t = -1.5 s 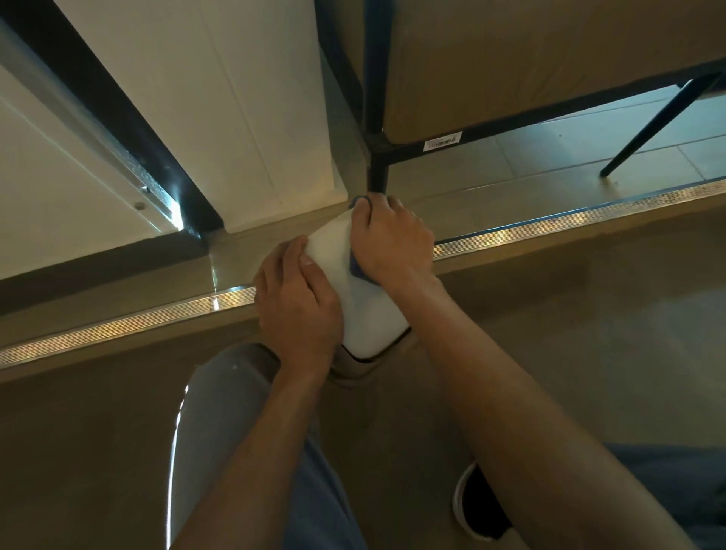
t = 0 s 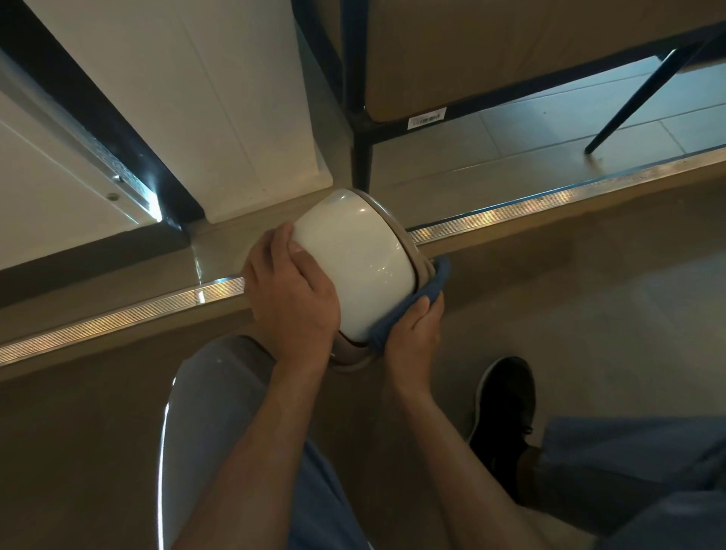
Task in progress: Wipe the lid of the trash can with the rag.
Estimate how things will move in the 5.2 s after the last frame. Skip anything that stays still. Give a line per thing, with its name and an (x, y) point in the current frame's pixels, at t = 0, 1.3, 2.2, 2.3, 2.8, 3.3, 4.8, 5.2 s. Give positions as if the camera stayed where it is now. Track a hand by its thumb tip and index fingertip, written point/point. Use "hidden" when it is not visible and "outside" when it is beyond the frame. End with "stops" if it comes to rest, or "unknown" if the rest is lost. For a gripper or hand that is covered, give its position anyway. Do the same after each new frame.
blue rag: (408, 304) (410, 311) (408, 242) (384, 219) (345, 218) (340, 212) (272, 194) (242, 239)
left hand: (292, 248)/(289, 228) (301, 244)/(294, 225) (296, 245)/(291, 226) (296, 245)/(291, 226) (298, 241)/(280, 221) (298, 239)/(270, 215) (299, 236)/(277, 196) (224, 237)/(189, 193)
right hand: (425, 297)/(433, 281) (432, 292)/(436, 276) (423, 215)/(408, 209) (399, 200)/(386, 191) (319, 190)/(308, 205) (299, 197)/(296, 217) (284, 170)/(269, 120) (265, 207)/(246, 175)

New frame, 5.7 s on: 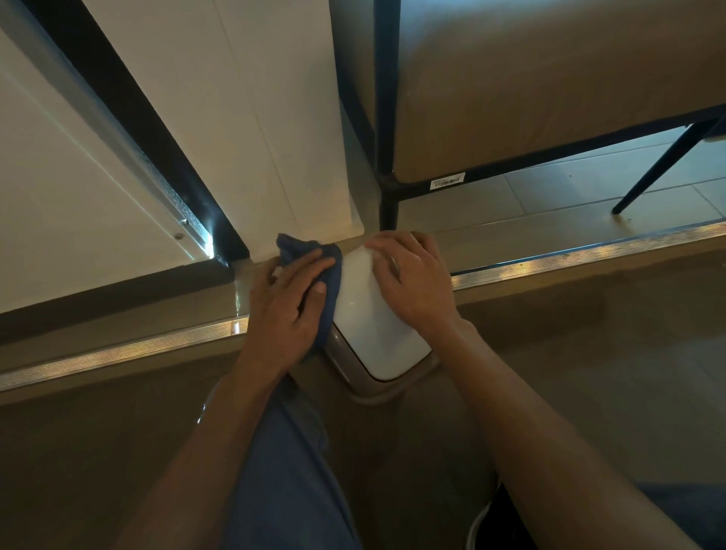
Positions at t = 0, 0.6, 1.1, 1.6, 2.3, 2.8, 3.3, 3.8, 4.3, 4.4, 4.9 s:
blue rag: (318, 284) (345, 281) (348, 293) (335, 295) (336, 313) (333, 319) (342, 309) (343, 313) (344, 305) (355, 304) (346, 305)
left hand: (317, 279)/(325, 258) (355, 240)/(362, 233) (358, 238)/(365, 238) (341, 294)/(326, 271) (296, 281)/(306, 268) (291, 284)/(304, 276) (310, 270)/(302, 251) (319, 287)/(304, 265) (327, 277)/(320, 262) (324, 258)/(325, 251) (322, 268)/(316, 258)

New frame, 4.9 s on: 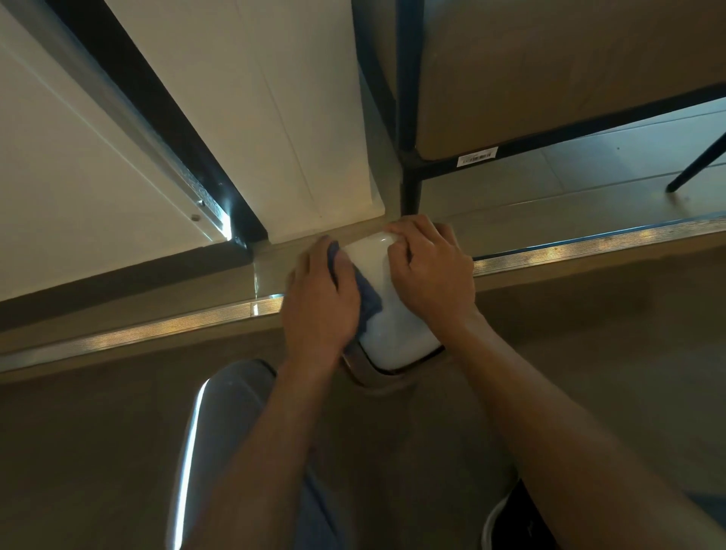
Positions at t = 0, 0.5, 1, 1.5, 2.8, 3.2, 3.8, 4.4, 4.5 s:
blue rag: (362, 293) (348, 285) (369, 282) (347, 293) (349, 300) (352, 280) (355, 303) (384, 286) (389, 291)
left hand: (337, 254)/(331, 242) (326, 238)/(338, 248) (342, 233)/(350, 243) (312, 254)/(325, 241) (330, 283)/(316, 258) (324, 240)/(330, 236) (333, 277)/(305, 248) (367, 231)/(359, 223) (377, 250)/(374, 232)

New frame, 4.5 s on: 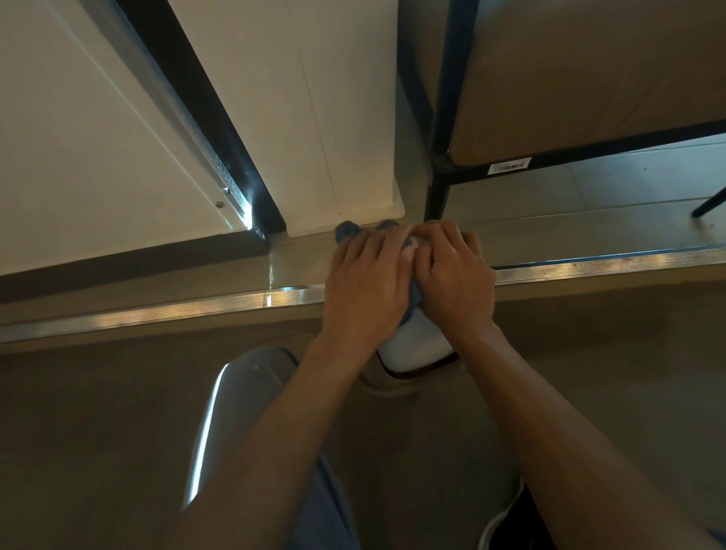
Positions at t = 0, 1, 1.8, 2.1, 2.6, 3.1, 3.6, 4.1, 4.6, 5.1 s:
blue rag: (411, 293) (384, 289) (380, 261) (395, 251) (359, 266) (369, 280) (366, 321) (361, 324) (357, 307) (364, 284)
left hand: (403, 250)/(400, 233) (371, 251)/(372, 242) (396, 225)/(406, 231) (408, 219)/(417, 225) (363, 231)/(379, 235) (348, 249)/(337, 226) (380, 320)/(336, 283) (374, 329)/(331, 294) (339, 284)/(320, 258) (352, 242)/(355, 233)

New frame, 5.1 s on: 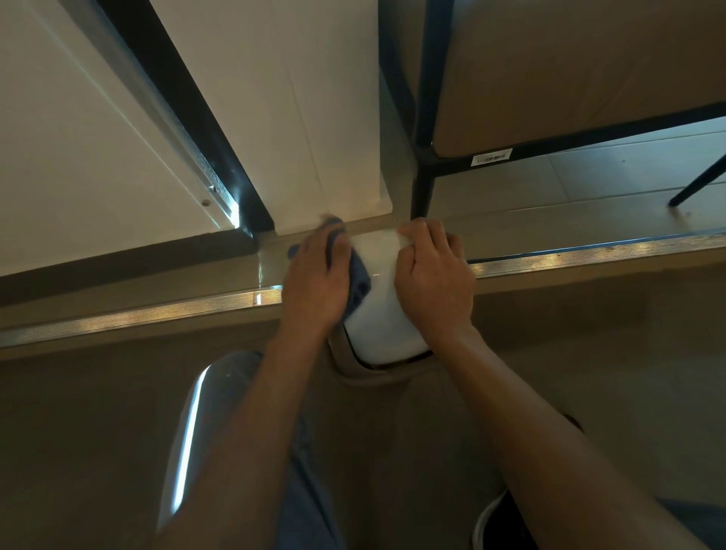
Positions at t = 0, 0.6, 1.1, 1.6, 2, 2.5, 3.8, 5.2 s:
blue rag: (353, 277) (349, 270) (389, 256) (390, 246) (399, 254) (433, 262) (410, 263) (430, 268)
left hand: (339, 236)/(342, 227) (352, 261)/(351, 241) (401, 250)/(403, 217) (338, 245)/(347, 235) (331, 249)/(342, 238) (333, 249)/(343, 239) (334, 252)/(340, 240) (346, 255)/(346, 241)
right hand: (410, 245)/(405, 232) (410, 245)/(408, 231) (462, 230)/(444, 216) (369, 251)/(376, 224) (415, 229)/(420, 221) (447, 231)/(428, 236) (438, 216)/(434, 231) (437, 219)/(425, 234)

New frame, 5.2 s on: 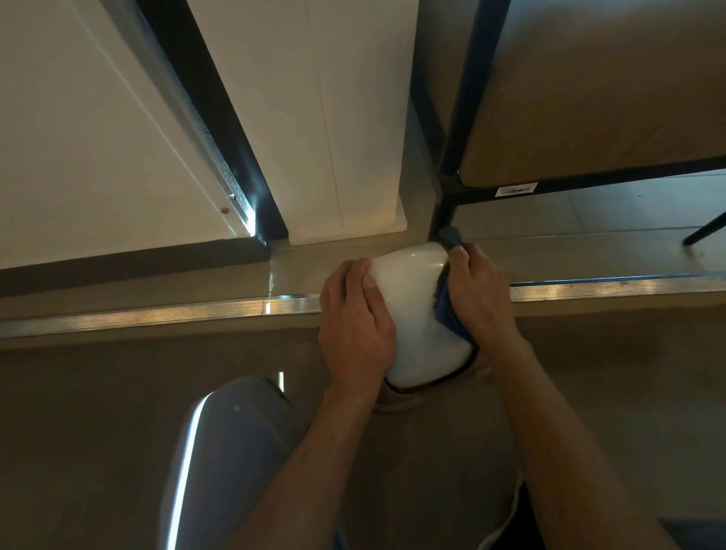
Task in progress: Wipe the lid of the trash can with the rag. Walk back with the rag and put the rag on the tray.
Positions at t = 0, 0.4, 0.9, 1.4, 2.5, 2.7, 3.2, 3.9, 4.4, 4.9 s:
blue rag: (447, 295) (433, 282) (430, 298) (434, 298) (515, 227) (657, 158) hidden hidden hidden hidden
left hand: (366, 278)/(365, 262) (367, 279)/(366, 262) (367, 277)/(366, 260) (378, 258)/(379, 260) (520, 211)/(495, 209) (683, 97)/(646, 89) unknown
right hand: (459, 247)/(445, 261) (439, 264)/(440, 242) (450, 259)/(456, 240) (445, 262)/(452, 251) (500, 254)/(492, 228) (629, 223)/(617, 183) unknown

